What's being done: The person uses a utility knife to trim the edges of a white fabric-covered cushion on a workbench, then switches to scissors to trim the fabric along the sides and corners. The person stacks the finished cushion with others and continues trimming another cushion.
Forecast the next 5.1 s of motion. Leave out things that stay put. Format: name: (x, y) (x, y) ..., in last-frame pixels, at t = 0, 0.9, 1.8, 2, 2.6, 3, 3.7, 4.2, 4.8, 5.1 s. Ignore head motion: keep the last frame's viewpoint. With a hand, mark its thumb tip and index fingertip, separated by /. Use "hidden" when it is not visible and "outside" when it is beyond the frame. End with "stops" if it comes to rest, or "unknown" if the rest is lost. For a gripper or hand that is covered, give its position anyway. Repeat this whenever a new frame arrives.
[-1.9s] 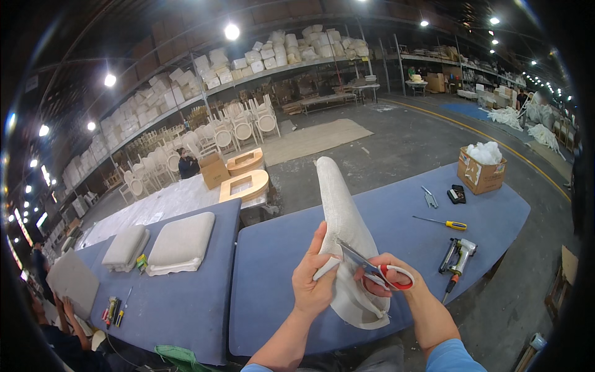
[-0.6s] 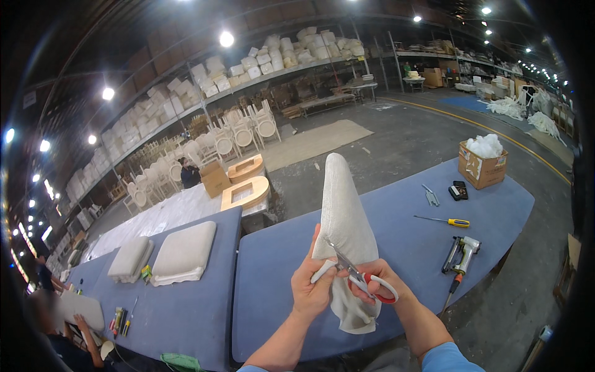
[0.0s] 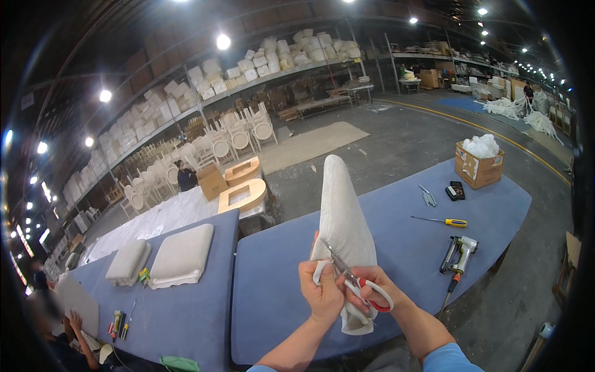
white fabric-covered cushion: (346, 237) (344, 241) (336, 243) (331, 243) (335, 243) (333, 243) (341, 244) (353, 235) (358, 232) (360, 232)
red and white scissors: (351, 276) (350, 277) (347, 273) (347, 277) (351, 276) (352, 271) (353, 277) (360, 278) (370, 279) (372, 278)
left hand: (326, 264)/(324, 267) (323, 260)/(322, 261) (315, 256)/(315, 259) (312, 259)/(312, 261) (312, 259)/(317, 258) (307, 257)/(314, 255) (309, 249)/(303, 247) (318, 246)/(318, 242) (343, 255)/(338, 251) (339, 249)/(336, 245)
right hand: (368, 288)/(337, 283) (357, 295)/(339, 282) (344, 292)/(340, 284) (349, 291)/(342, 287) (351, 287)/(346, 286) (351, 284)/(348, 282) (360, 286)/(340, 285) (360, 294)/(351, 282) (373, 301)/(359, 286) (387, 290)/(360, 283)

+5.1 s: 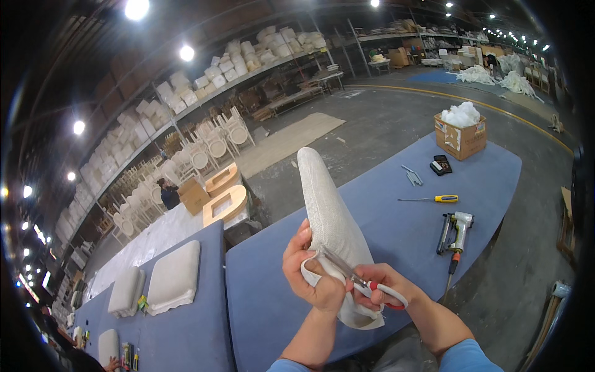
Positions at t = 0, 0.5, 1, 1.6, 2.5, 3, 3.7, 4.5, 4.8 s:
white fabric-covered cushion: (337, 234) (368, 224) (380, 228) (305, 322) (280, 303) (278, 308) (275, 310) (266, 319) (269, 319)
red and white scissors: (359, 281) (383, 260) (381, 260) (317, 310) (299, 319) (294, 321) (295, 332) stops
left hand: (315, 256)/(311, 253) (345, 213)/(343, 203) (350, 196)/(349, 193) (220, 268)/(225, 247) (196, 255)/(207, 246) (196, 266)/(206, 255) (198, 278)/(206, 264) (209, 304)/(215, 293) (210, 301)/(218, 291)
right hand: (377, 295)/(348, 287) (406, 269)/(363, 270) (390, 271)/(364, 266) (326, 314)/(305, 322) (317, 319)/(285, 339) (316, 320)/(282, 342) (304, 343)/(278, 344) (295, 355)/(279, 350) (294, 352)/(284, 350)

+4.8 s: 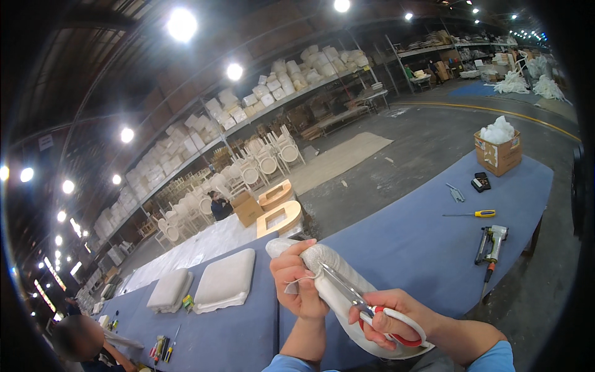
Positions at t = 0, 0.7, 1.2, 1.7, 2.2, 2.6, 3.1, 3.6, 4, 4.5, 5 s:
white fabric-covered cushion: (348, 293) (342, 291) (342, 292) (343, 288) (342, 287) (345, 284) (344, 288) (340, 293) (337, 296) (336, 298) (344, 303)
red and white scissors: (364, 306) (361, 301) (359, 302) (365, 296) (362, 298) (365, 292) (364, 301) (359, 302) (355, 301) (355, 304) (372, 278)
left hand: (304, 277)/(306, 273) (296, 269)/(298, 267) (297, 271)/(300, 266) (302, 264)/(305, 260) (299, 263)/(302, 258) (296, 255)/(302, 251) (293, 264)/(297, 260) (280, 267)/(283, 260) (271, 268)/(278, 260) (267, 266)/(276, 259) (276, 262)/(284, 247)
right hand: (365, 318)/(353, 323) (363, 314)/(354, 322) (360, 317)/(351, 323) (369, 305)/(358, 317) (362, 308)/(353, 319) (371, 298)/(358, 314) (363, 314)/(355, 320) (357, 316)/(351, 321) (355, 316)/(350, 321) (353, 321)/(347, 326) (349, 313)/(365, 273)

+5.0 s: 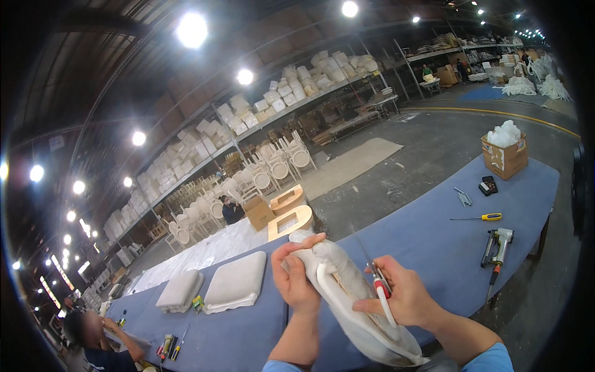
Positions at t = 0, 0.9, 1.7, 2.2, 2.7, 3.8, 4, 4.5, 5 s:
white fabric-covered cushion: (351, 299) (335, 304) (358, 290) (363, 287) (363, 289) (333, 305) (324, 319) (370, 307) (377, 313)
red and white scissors: (377, 276) (352, 275) (377, 264) (381, 266) (380, 268) (421, 336) (404, 321) (448, 271) (441, 272)
left hand: (288, 259)/(295, 246) (298, 266)/(292, 245) (320, 246)/(319, 237) (332, 233)/(329, 230) (335, 237)/(331, 236) (254, 259)/(253, 256) (235, 293)/(233, 290) (292, 343)/(292, 341) (308, 357)/(310, 357)
right hand: (355, 309)/(372, 272) (331, 304)/(349, 270) (362, 290)/(368, 263) (394, 267)/(372, 289) (383, 275)/(373, 283) (418, 323)/(411, 337) (396, 321)/(387, 325) (434, 284)/(438, 271) (428, 284)/(437, 274)

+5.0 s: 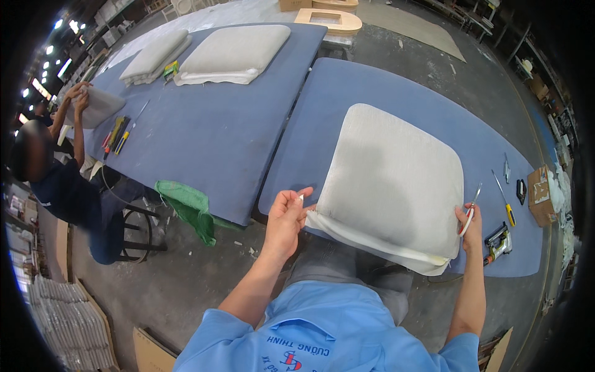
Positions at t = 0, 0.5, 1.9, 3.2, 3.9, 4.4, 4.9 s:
red and white scissors: (470, 210) (466, 231) (352, 240) (356, 271) (338, 257) (338, 255) (338, 251)
left hand: (298, 198)/(300, 199) (291, 237)/(296, 230) (322, 227)/(320, 228) (314, 230)/(311, 227) (316, 222)/(316, 226) stops
right hand: (455, 207)/(463, 206) (457, 223)/(468, 217) (346, 245)/(352, 251) (353, 279)/(346, 274) (335, 260)/(329, 263) (334, 258)/(330, 260) (332, 255)/(330, 255)

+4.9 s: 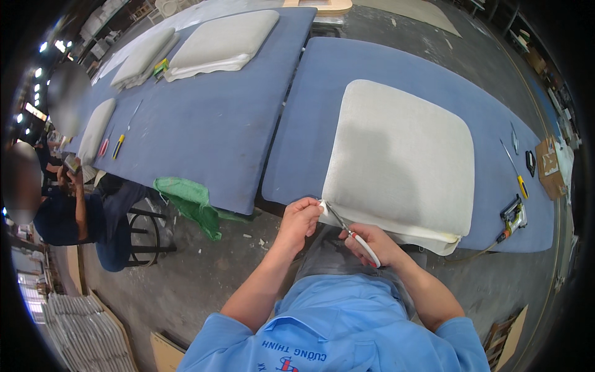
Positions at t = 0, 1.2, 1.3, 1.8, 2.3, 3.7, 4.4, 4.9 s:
red and white scissors: (351, 233) (381, 256) (376, 252) (349, 252) (333, 265) (319, 243) (322, 238) (322, 234)
left hand: (322, 206)/(321, 207) (262, 216)/(260, 205) (301, 214)/(298, 203) (317, 210)/(315, 216) (313, 214)/(314, 224) (309, 216)/(312, 225) stops
right hand: (345, 239)/(342, 239) (378, 267)/(371, 258) (375, 263)/(366, 257) (363, 242)/(338, 265) (339, 251)/(321, 273) (313, 241)/(307, 248) (317, 235)/(310, 244) (315, 229)/(309, 238)

